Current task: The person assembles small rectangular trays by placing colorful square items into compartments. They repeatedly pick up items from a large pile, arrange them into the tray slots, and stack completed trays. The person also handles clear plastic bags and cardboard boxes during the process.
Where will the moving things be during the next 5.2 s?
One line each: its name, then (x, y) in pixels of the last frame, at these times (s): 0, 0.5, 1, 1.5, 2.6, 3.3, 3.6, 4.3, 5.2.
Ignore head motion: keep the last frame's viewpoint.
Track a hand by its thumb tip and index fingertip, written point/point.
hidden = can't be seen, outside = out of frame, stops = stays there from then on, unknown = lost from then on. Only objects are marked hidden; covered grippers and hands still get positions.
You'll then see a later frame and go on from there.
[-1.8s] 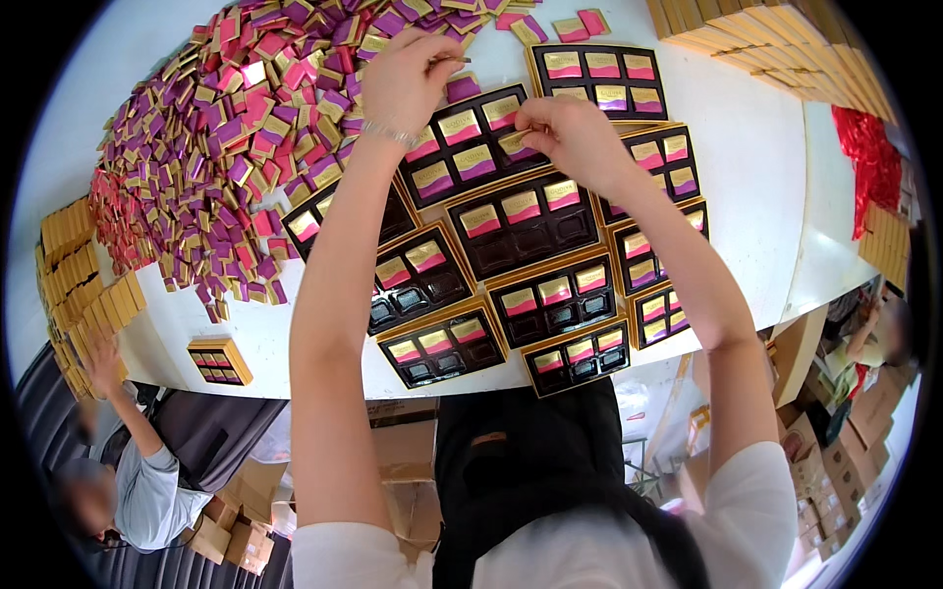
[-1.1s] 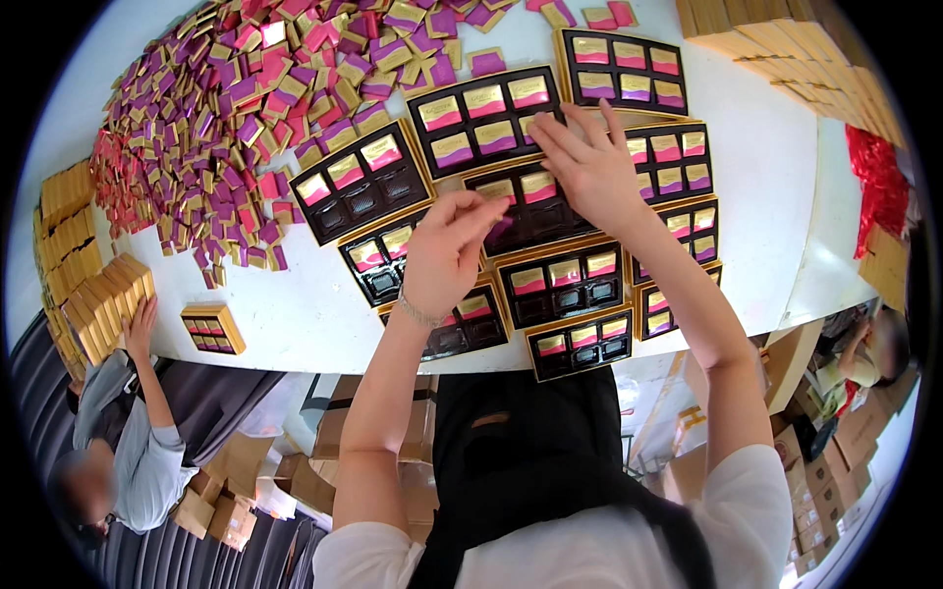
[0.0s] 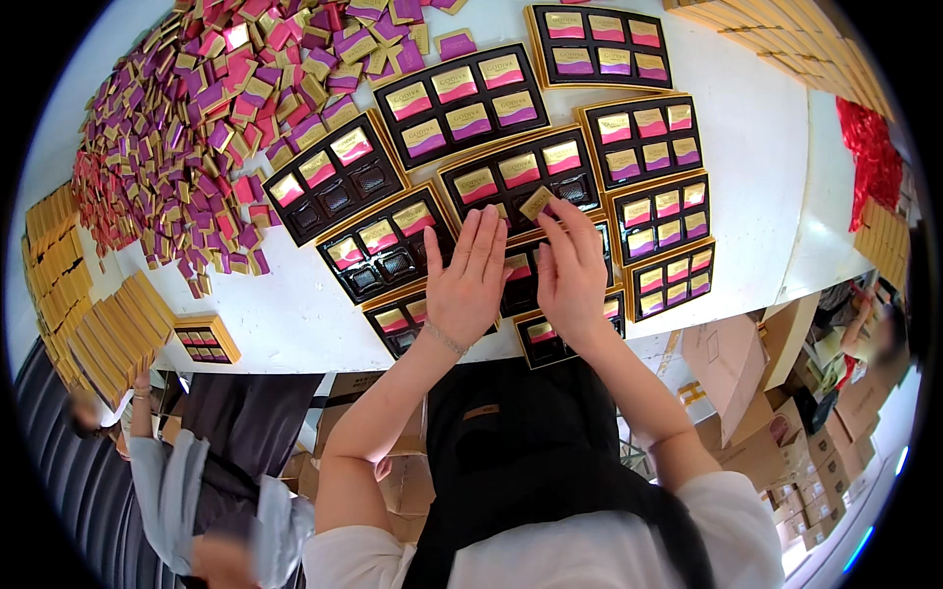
purple and gold chocolate square: hidden hidden hidden (372, 40) (507, 264) hidden hidden (523, 300) (523, 300)
purple and gold chocolate square: (454, 44) (454, 44) (453, 39) (453, 35) (594, 192) hidden hidden (571, 193) (571, 193)
left hand: (503, 267)/(500, 221) (503, 274)/(502, 226) (424, 45)/(384, 34) (319, 23)/(364, 12) (499, 270)/(489, 249) (543, 344)/(532, 290) (544, 348)/(534, 291) (381, 47)/(362, 15) (320, 139)/(318, 139)
right hand: (541, 249)/(546, 215) (505, 275)/(527, 212) (450, 31)/(459, 25) (454, 33)/(462, 18) (614, 210)/(600, 198) (568, 254)/(575, 196) (556, 258)/(562, 188) (401, 32)/outside (605, 196)/(606, 177)

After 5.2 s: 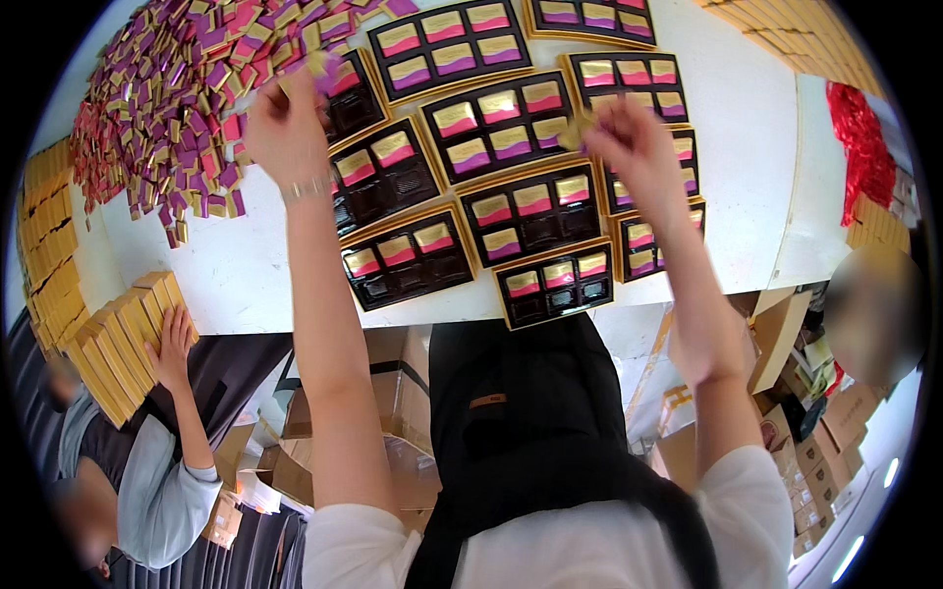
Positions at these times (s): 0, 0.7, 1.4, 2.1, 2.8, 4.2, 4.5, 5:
purple and gold chocolate square: (576, 133) (571, 220) (577, 212) (577, 218) stops
purple and gold chocolate square: (321, 69) (521, 237) (528, 223) (531, 226) (540, 234) stops
purple and gold chocolate square: hidden hidden (507, 299) (519, 305) (529, 309) stops
purple and gold chocolate square: hidden hidden hidden hidden (301, 36) (563, 298) stops
purple and gold chocolate square: hidden hidden hidden hidden hidden (606, 307) (582, 280) (521, 215)
left hand: (307, 70)/(305, 75) (508, 241)/(502, 233) (510, 299)/(496, 287) (528, 320)/(537, 297) (301, 50)/(293, 29) (560, 303)/(566, 294) (560, 318)/(576, 294) (567, 316)/(579, 290)
right hand: (587, 133)/(588, 116) (577, 238)/(581, 221) (539, 270)/(539, 227) (539, 276)/(535, 229) outside (597, 295)/(603, 291) (606, 311)/(599, 278) (614, 316)/(597, 281)

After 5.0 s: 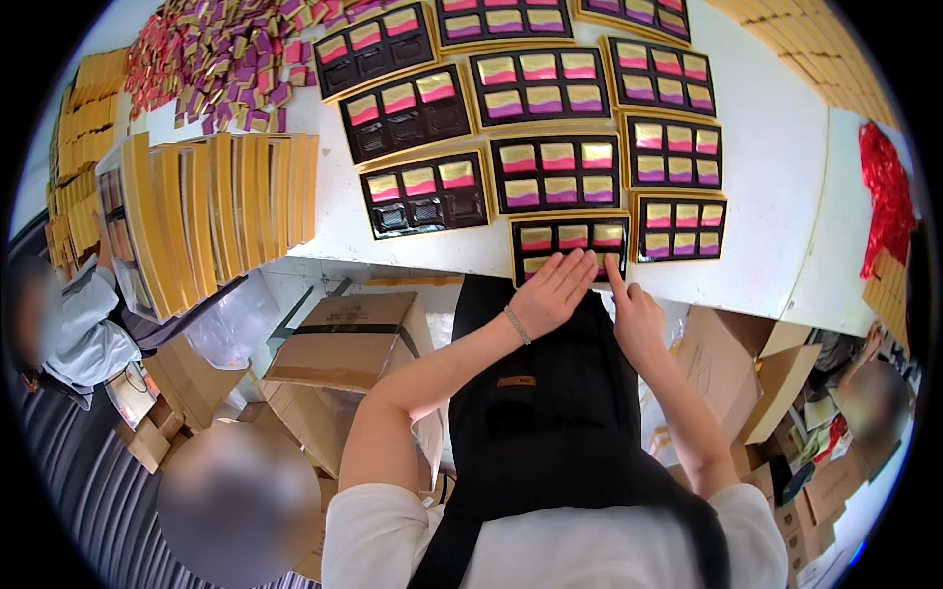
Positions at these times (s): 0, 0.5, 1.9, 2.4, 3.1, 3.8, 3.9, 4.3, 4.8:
purple and gold chocolate square: (545, 168) (470, 71) hidden (414, 55) stops
purple and gold chocolate square: hidden hidden outside (373, 56) hidden hidden hidden (375, 66) (375, 66)
purple and gold chocolate square: hidden hidden hidden hidden hidden (370, 69) (372, 85) (378, 149) (378, 149)
left hand: (576, 291)/(592, 266) (438, 157)/(432, 125) (423, 78)/(411, 41) (381, 67)/(368, 60) (445, 114)/(401, 76) (357, 123)/(327, 92) (353, 142)/(330, 110) (378, 186)/(346, 153) (461, 177)/(400, 141)
right hand: (623, 304)/(611, 262) (470, 79)/(459, 50) outside outside (355, 55)/(346, 51) (370, 60)/(362, 61) (374, 116)/(373, 123) (356, 129)/(336, 133) (351, 34)/(357, 14)

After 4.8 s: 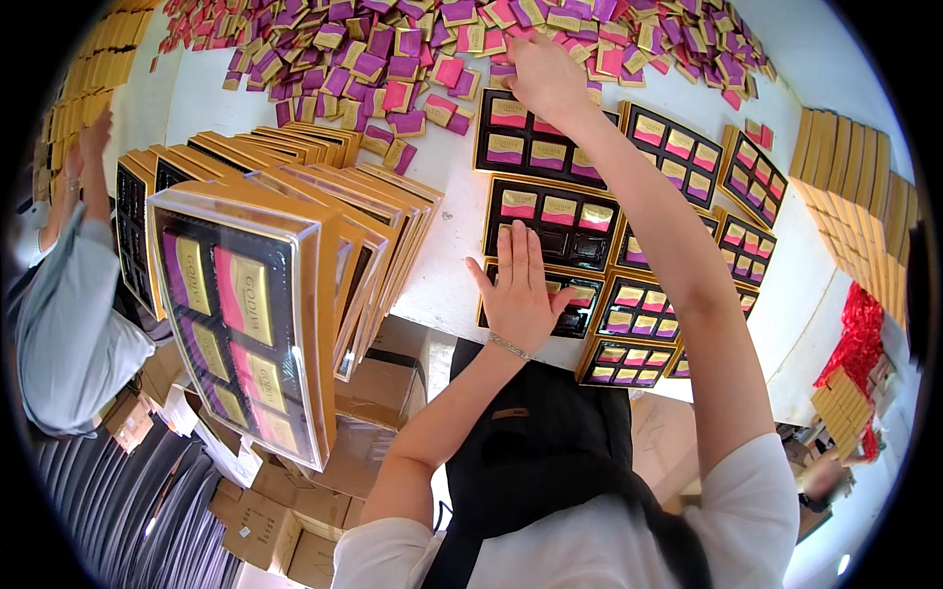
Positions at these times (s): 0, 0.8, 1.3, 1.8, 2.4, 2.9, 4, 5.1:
purple and gold chocolate square: hidden (635, 105) (620, 214) (586, 257) (581, 250) hidden (588, 254) (588, 254)
purple and gold chocolate square: hidden hidden (559, 179) (550, 250) hidden hidden (553, 248) (553, 248)
purple and gold chocolate square: hidden hidden hidden hidden hidden hidden (629, 59) (543, 326)
left hand: (571, 286)/(527, 233) (520, 74)/(516, 60) (532, 189)/(554, 169) (535, 272)/(545, 260) (553, 263)/(557, 238) (559, 313)/(550, 240) (580, 92)/(585, 67) (583, 59)/(581, 53)
right hand: (505, 79)/(518, 58) (630, 110)/(637, 94) (623, 220)/(633, 201) (591, 258)/(602, 252) (583, 288)/(593, 255) (571, 295)/(586, 253) (622, 61)/(635, 46) (547, 335)/(548, 325)

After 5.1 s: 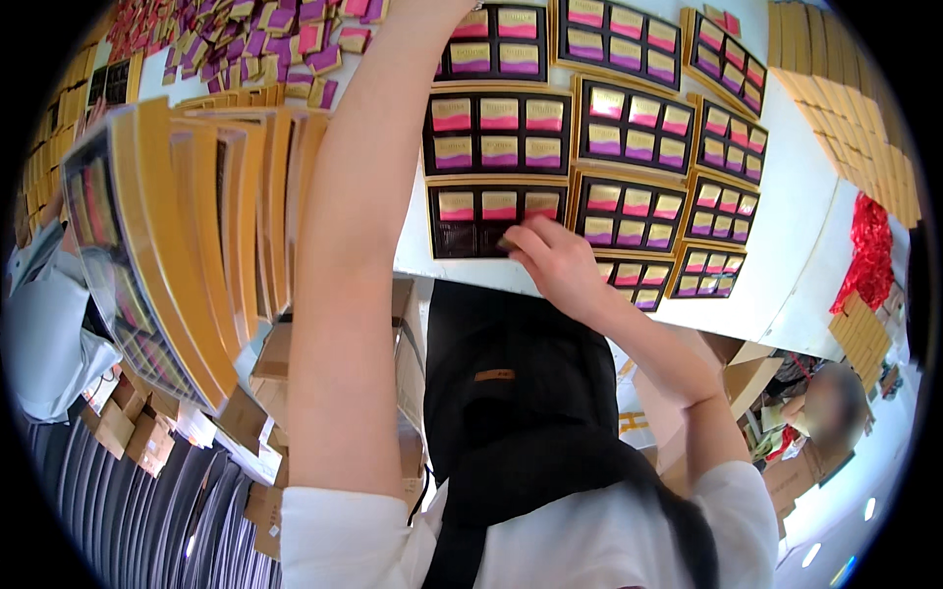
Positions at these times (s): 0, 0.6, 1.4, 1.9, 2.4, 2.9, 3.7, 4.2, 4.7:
stack of clear plastic lids: hidden hidden hidden hidden hidden (370, 346) (382, 345) (379, 365) (369, 348)
left hand: outside (482, 226)/(475, 221) (436, 215)/(419, 195) (450, 212)/(430, 196) (412, 365)/(378, 356) (393, 361)/(353, 362) (408, 364)/(381, 363) (378, 390)/(373, 382) (357, 363)/(358, 354)
right hand: (518, 257)/(516, 243) (543, 224)/(539, 212) (491, 278)/(504, 226) (495, 270)/(504, 221) (450, 306)/(434, 273) (358, 313)/(361, 295) (361, 307)/(344, 278) (363, 323)/(368, 313) (359, 351)/(350, 333)

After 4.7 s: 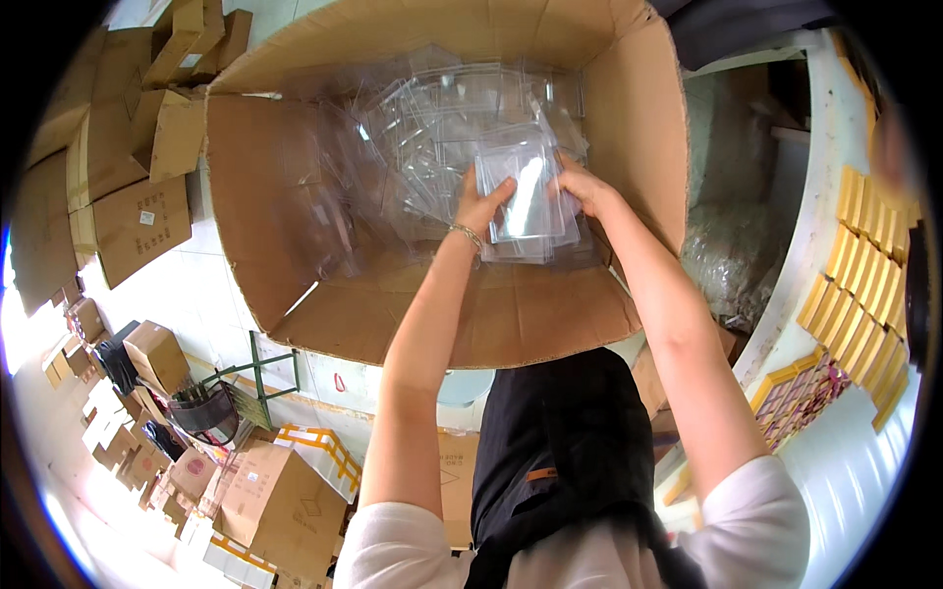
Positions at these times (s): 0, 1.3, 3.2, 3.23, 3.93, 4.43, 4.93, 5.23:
stack of clear plastic lids: (523, 194) (702, 341) (774, 440) stops
clear plastic lid: hidden hidden (691, 530) (689, 521) (681, 484) (673, 484) (663, 489) (671, 519)
black and gold chocolate tray: (688, 489) (688, 489) (688, 489) (688, 489) (678, 481) (671, 482) (660, 487) (668, 517)
left hand: (515, 182)/(489, 165) (743, 487)/(813, 471) (721, 485)/(716, 470) (718, 482)/(712, 467) (707, 468)/(699, 456) (690, 471)/(693, 459) (678, 475)/(680, 462) (703, 468)/(707, 458)
right hand: (548, 193)/(538, 157) (774, 451)/(770, 331) (684, 531)/(691, 521) (674, 524)/(690, 518) (653, 495)/(691, 492) (647, 493)/(685, 490) (645, 490)/(676, 489) (663, 511)/(687, 512)

